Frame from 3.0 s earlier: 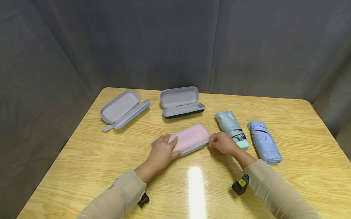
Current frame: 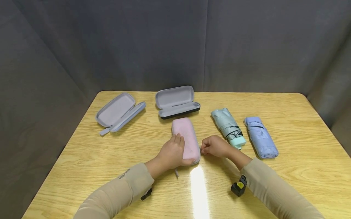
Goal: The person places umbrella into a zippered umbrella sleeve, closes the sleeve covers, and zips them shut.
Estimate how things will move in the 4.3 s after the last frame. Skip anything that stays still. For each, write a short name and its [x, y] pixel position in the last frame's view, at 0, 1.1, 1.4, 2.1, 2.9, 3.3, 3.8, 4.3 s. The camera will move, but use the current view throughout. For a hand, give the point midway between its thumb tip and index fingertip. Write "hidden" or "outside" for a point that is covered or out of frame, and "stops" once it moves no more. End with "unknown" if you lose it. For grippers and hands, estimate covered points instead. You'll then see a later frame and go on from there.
pink zippered umbrella case: [186, 141] [190, 141] [190, 141] [193, 144] [187, 148] [185, 147] stops
left hand: [189, 146] [190, 144] [191, 140] [191, 143] [186, 145] [183, 143] [182, 141] [181, 141]
right hand: [202, 150] [207, 144] [207, 145] [208, 145] [210, 147] stops

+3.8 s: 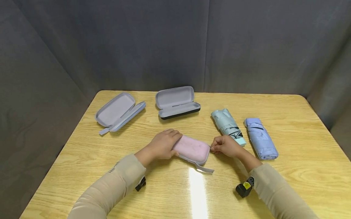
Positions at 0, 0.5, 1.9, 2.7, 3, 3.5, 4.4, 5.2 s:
pink zippered umbrella case: [184, 148] [183, 147] [179, 144] [170, 148] [168, 147] [161, 146] stops
left hand: [181, 142] [181, 141] [177, 141] [169, 145] [167, 145] [161, 145] [160, 140] [163, 124]
right hand: [210, 148] [210, 148] [203, 156] [193, 160] [191, 159] [185, 158] [188, 156] [222, 134]

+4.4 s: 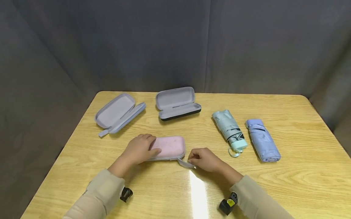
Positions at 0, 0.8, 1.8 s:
left hand: [160, 142] [163, 125] [166, 105]
right hand: [189, 158] [223, 135] [229, 132]

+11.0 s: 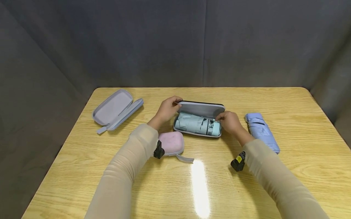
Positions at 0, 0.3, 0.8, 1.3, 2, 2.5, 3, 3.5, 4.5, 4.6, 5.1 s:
black umbrella case with gray lining: [199, 119] [199, 119] [199, 119] [200, 121] [199, 122] [199, 123] [198, 124] [198, 125] stops
left hand: [183, 102] [182, 103] [183, 103] [183, 108] [183, 112] [183, 115] [184, 117] [185, 117] [187, 119] stops
right hand: [216, 120] [217, 120] [220, 121] [220, 123] [222, 117] [220, 116] [219, 118] [217, 121] [213, 118] [210, 117] [202, 114]

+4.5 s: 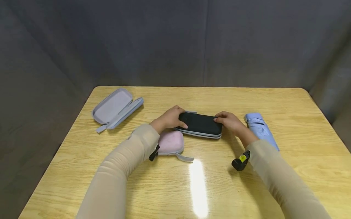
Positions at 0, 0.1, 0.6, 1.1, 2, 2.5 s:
right hand: [213, 118] [210, 116] [202, 113] [199, 114] [204, 116] [207, 116]

